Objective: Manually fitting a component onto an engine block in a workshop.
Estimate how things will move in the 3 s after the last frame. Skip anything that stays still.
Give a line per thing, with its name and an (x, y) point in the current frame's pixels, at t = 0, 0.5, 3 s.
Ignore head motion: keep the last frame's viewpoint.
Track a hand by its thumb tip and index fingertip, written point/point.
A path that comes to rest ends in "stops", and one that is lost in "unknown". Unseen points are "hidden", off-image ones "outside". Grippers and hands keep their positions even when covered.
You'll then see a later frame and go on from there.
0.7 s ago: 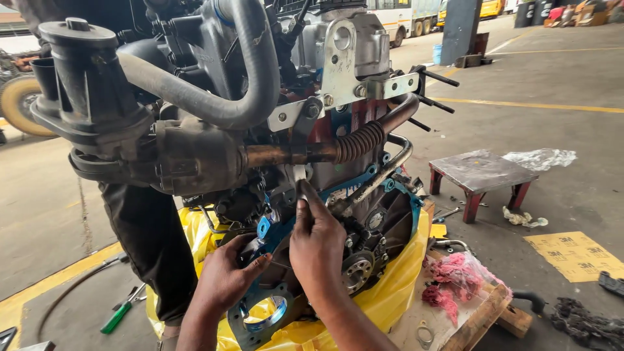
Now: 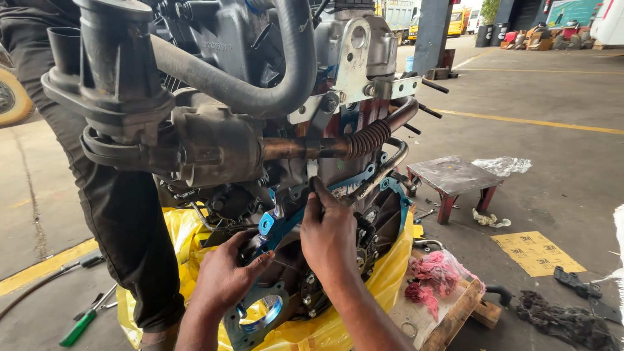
blue-edged metal flywheel housing: (336, 242) (340, 244) (322, 223)
left hand: (271, 255)/(253, 234) (272, 257)/(253, 236) (251, 206)/(245, 224)
right hand: (314, 191)/(316, 177) (315, 192)/(316, 178) outside

